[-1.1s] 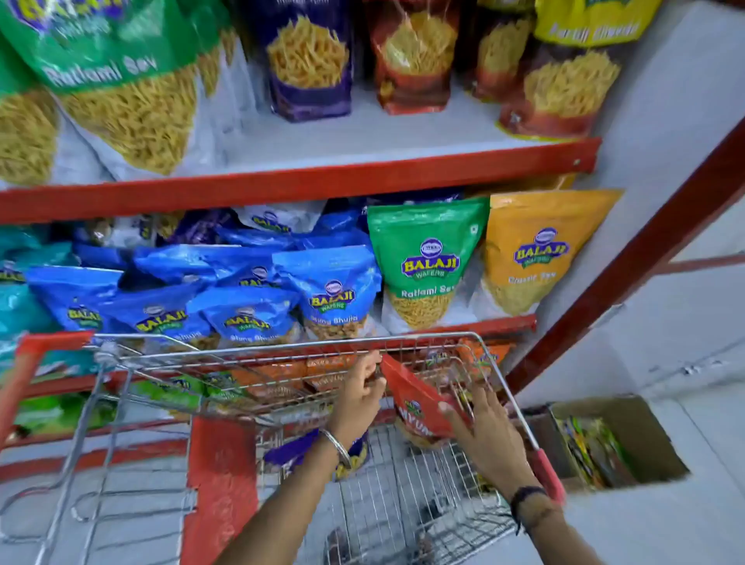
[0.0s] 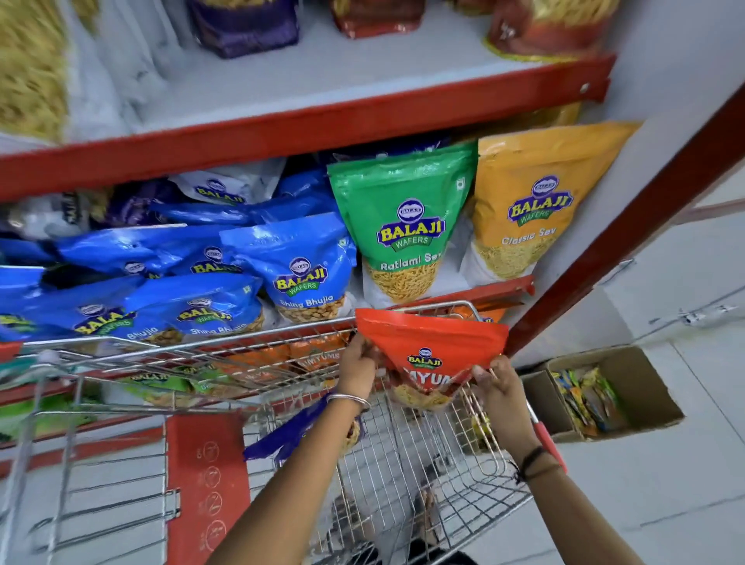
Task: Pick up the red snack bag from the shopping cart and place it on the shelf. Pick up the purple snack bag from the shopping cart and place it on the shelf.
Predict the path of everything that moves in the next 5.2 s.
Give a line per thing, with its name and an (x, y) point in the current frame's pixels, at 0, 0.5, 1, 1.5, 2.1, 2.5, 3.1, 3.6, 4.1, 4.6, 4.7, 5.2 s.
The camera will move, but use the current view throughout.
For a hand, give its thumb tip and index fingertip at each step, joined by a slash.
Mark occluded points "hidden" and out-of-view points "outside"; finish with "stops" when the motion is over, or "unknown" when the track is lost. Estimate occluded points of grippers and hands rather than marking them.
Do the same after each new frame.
red Numyums snack bag: (427, 359) (444, 182) outside outside outside outside outside stops
purple Numyums snack bag: (298, 433) (298, 433) (298, 433) (298, 433) (298, 433) (298, 433) (298, 433) (310, 428) (312, 423) (298, 366) (288, 338) outside
left hand: (373, 356)/(382, 337) (331, 171)/(326, 191) outside outside outside outside (253, 351)/(240, 330) (292, 477)/(288, 454) (288, 446)/(295, 452) (261, 367)/(260, 379) (252, 340)/(251, 348) outside
right hand: (471, 365)/(475, 366) (571, 162)/(584, 175) outside outside outside outside (374, 340)/(368, 337) (325, 419)/(342, 395) (346, 410)/(346, 404) (354, 338)/(365, 341) (358, 304)/(366, 312) outside

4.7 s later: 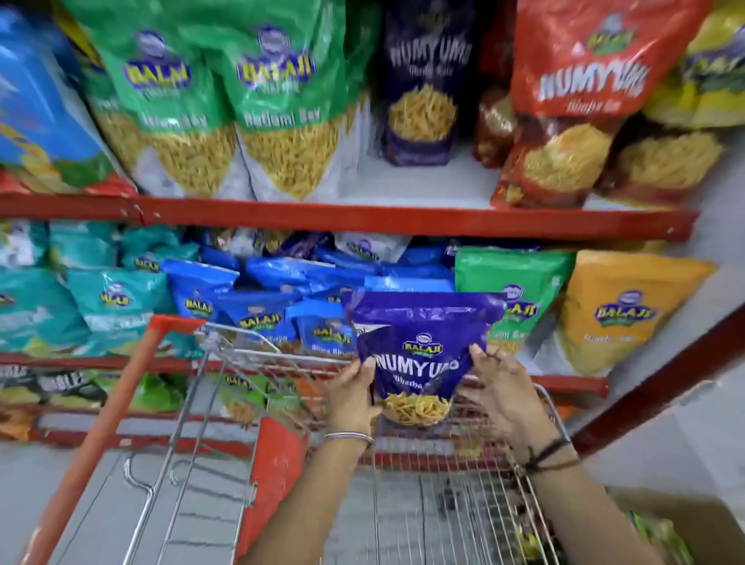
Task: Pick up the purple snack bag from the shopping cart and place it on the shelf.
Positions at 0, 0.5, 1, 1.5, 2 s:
purple Numyums snack bag: (421, 359) (479, 69) (435, 65) (428, 68) (435, 69)
left hand: (384, 357)/(383, 363) (382, 112)/(392, 110) (382, 81)/(390, 85) (372, 92)/(379, 105) (358, 106)/(378, 120)
right hand: (469, 350)/(479, 356) (555, 85)/(573, 87) (498, 66)/(499, 70) (487, 95)/(458, 122) (509, 105)/(461, 142)

